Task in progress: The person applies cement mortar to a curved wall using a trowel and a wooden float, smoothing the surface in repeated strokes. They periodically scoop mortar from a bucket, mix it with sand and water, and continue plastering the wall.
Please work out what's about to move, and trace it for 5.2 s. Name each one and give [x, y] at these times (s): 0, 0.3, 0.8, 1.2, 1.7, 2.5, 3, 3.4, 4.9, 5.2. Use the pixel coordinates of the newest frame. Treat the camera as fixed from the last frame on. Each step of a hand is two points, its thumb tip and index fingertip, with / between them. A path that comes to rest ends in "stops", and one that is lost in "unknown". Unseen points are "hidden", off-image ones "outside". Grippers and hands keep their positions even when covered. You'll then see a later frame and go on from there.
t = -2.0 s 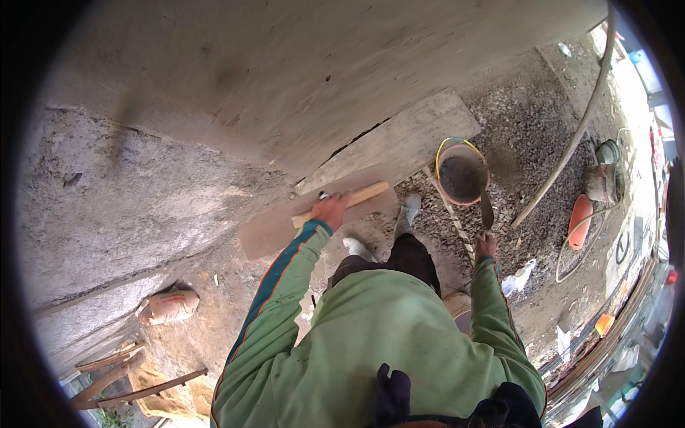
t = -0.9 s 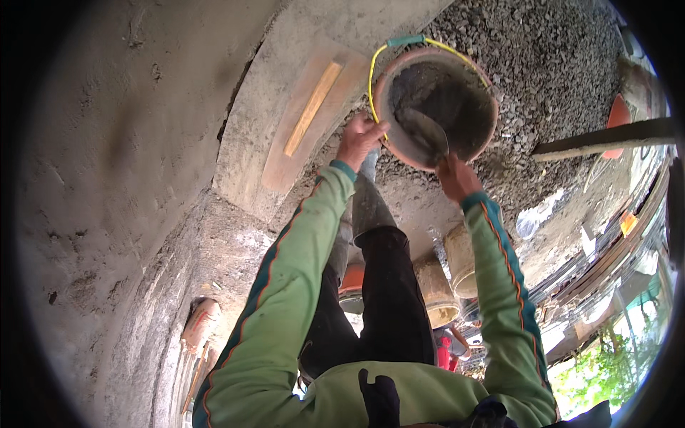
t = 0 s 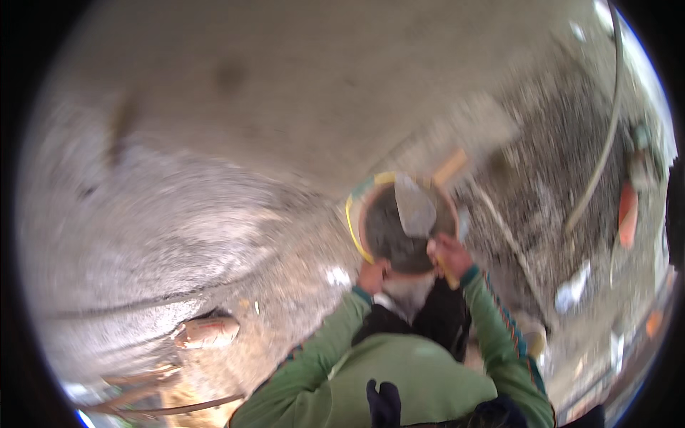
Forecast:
pointed trowel with wooden handle: [422, 223] [272, 245] hidden [303, 213] [354, 280] hidden [360, 326] [362, 289] [368, 276] [379, 292]
orange mortar bucket with yellow handle: [408, 226] [304, 281] [269, 347] [281, 329] [325, 302] [302, 322] [307, 328] [334, 315] [341, 314] [357, 308]
left hand: [386, 265]/[385, 269] [316, 302]/[317, 291] [294, 345]/[293, 344] [294, 332]/[296, 329] [317, 314]/[313, 296] [323, 337]/[318, 334] [314, 329]/[316, 327] [323, 318]/[306, 299] [335, 324]/[327, 311] [342, 322]/[337, 303]
right hand: [433, 249]/[433, 252] [300, 274]/[284, 268] unknown

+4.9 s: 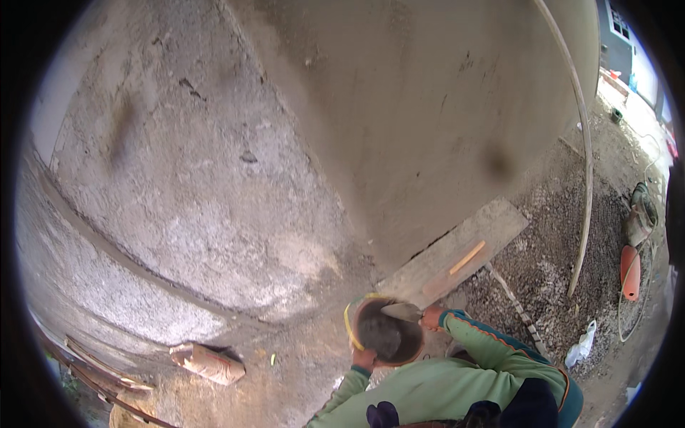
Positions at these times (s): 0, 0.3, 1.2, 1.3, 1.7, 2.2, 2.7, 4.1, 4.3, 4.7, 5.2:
pointed trowel with wooden handle: [409, 314] [418, 320] [397, 173] [387, 247] [401, 335] [423, 279] [607, 163] [498, 207] [572, 127] [596, 135] [487, 268]
orange mortar bucket with yellow handle: [387, 331] [408, 312] [360, 344] [355, 351] [395, 326] [402, 305] [348, 345] [444, 265] [426, 281] [421, 300] [485, 265]
left hand: [374, 350]/[370, 339] [387, 337]/[385, 323] [355, 373]/[356, 368] [351, 372]/[350, 365] [376, 346]/[366, 326] [389, 328]/[389, 324] [340, 368]/[339, 368] [430, 289]/[424, 289] [416, 305]/[413, 302] [423, 336]/[415, 332] [472, 282]/[463, 269]
right hand: [422, 327]/[427, 325] [429, 328]/[430, 336] [415, 210]/[421, 195] [393, 277]/[395, 259] [406, 348]/[414, 350] [434, 300]/[427, 303] [582, 153]/[587, 143] [503, 223]/[495, 227] [574, 144]/[563, 140] [580, 125]/[581, 124] [500, 276]/[501, 275]

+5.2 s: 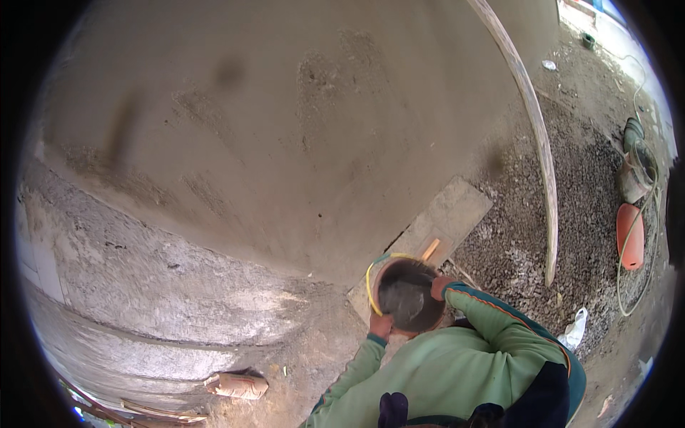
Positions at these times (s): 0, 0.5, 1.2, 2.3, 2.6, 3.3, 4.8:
pointed trowel with wooden handle: [420, 291] [422, 269] [497, 143] [442, 247] [510, 148] [434, 291] [396, 318]
orange mortar bucket with yellow handle: [409, 294] [420, 267] [382, 309] [425, 255] [393, 282] [415, 301] [375, 325]
left hand: [392, 316]/[385, 302] [401, 293]/[398, 286] [373, 334]/[370, 332] [405, 284]/[407, 282] [380, 313]/[379, 309] [403, 321]/[398, 314] [356, 338]/[352, 323]
right hand: [435, 298]/[439, 294] [434, 277]/[432, 285] [463, 152]/[466, 144] [454, 259]/[454, 266] [497, 176]/[497, 163] [451, 298]/[453, 295] [408, 326]/[411, 324]

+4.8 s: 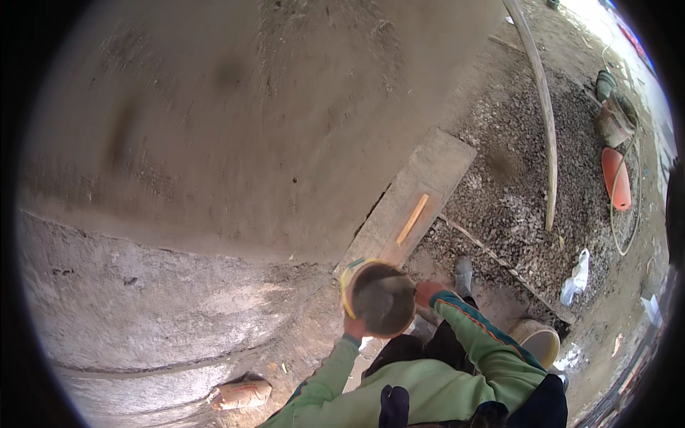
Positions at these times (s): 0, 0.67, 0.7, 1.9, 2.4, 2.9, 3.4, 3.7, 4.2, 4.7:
pointed trowel with wooden handle: [405, 287] [406, 258] [413, 246] [398, 309] [427, 249] [398, 295] [383, 317] [388, 297] [506, 237] [352, 309]
orange mortar bucket with yellow handle: [381, 299] [393, 263] [389, 264] [404, 291] [355, 281] [323, 337] [378, 304] [388, 279] [338, 320] [329, 324]
left hand: [363, 319]/[353, 301] [376, 291]/[379, 286] [373, 293]/[375, 290] [376, 311]/[368, 287] [346, 314]/[348, 305] [317, 356]/[315, 354] [358, 324]/[343, 299] [366, 312]/[364, 301] [328, 341]/[327, 341] [309, 341]/[301, 323]
right hand: [420, 294]/[422, 290] [419, 283]/[415, 280] [423, 276]/[419, 271] [410, 320]/[412, 318] [433, 279]/[422, 270] [355, 277]/[353, 268] [395, 324]/[394, 323] [406, 308]/[402, 314] [434, 229]/[450, 216] [355, 329]/[361, 322]

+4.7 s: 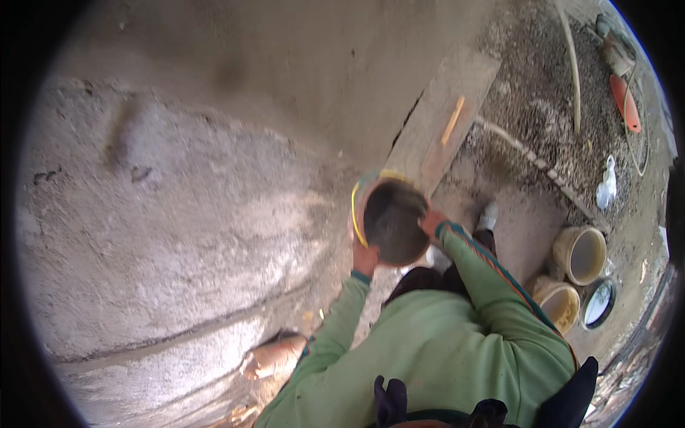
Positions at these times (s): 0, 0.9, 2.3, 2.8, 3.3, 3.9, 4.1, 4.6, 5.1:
pointed trowel with wooden handle: [411, 208] [541, 109] [491, 80] [380, 116] [417, 233] [486, 141] [545, 146] [377, 250] [442, 220]
orange mortar bucket with yellow handle: [395, 220] [362, 235] [382, 212] [371, 240] [416, 221] [363, 236] [347, 269] [363, 262] [419, 211]
left hand: [374, 248]/[361, 228] [351, 269]/[348, 267] [370, 243]/[368, 237] [363, 268]/[359, 264] [395, 247]/[381, 215] [355, 268]/[355, 261] [340, 299]/[337, 296] [352, 289]/[350, 281] [404, 240]/[392, 208]
right hand: [419, 230]/[422, 223] [519, 136]/[515, 117] [495, 121]/[477, 115] [416, 127]/[416, 114] [426, 243]/[429, 242] [482, 170]/[472, 161] [504, 136]/[514, 128] [393, 261]/[393, 256] [446, 223]/[449, 219]

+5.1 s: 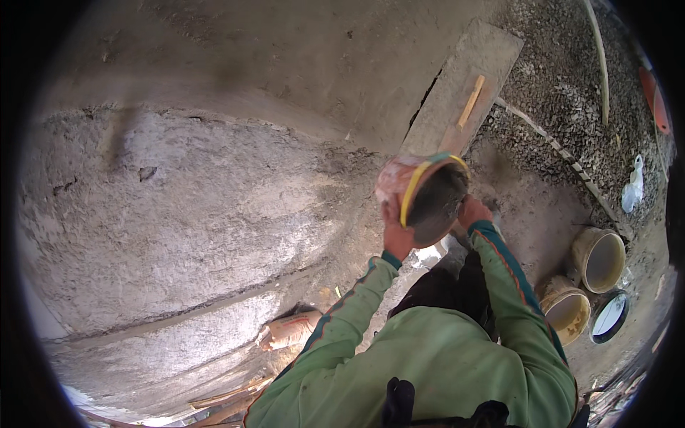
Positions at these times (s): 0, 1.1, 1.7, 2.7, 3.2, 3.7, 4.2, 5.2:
pointed trowel with wooden handle: [454, 209] [484, 174] [378, 238] [389, 228] [502, 195] [411, 233] [401, 234] [375, 237]
orange mortar bucket with yellow handle: [426, 199] [349, 268] [364, 252] [395, 202] [345, 249] [370, 244] [380, 236] [368, 225]
left hand: [408, 228]/[397, 194] [337, 291]/[337, 289] [346, 278]/[346, 271] [364, 247]/[364, 237] [341, 279]/[340, 277] [360, 269]/[357, 264] [352, 261]/[351, 245] [346, 257]/[346, 240]
right hand: [457, 212]/[461, 208] [447, 160]/[455, 155] [385, 257]/[390, 254] [407, 244]/[399, 252] [459, 184]/[470, 165] [430, 248]/[429, 241] [390, 241]/[395, 239] [386, 253]/[382, 249]

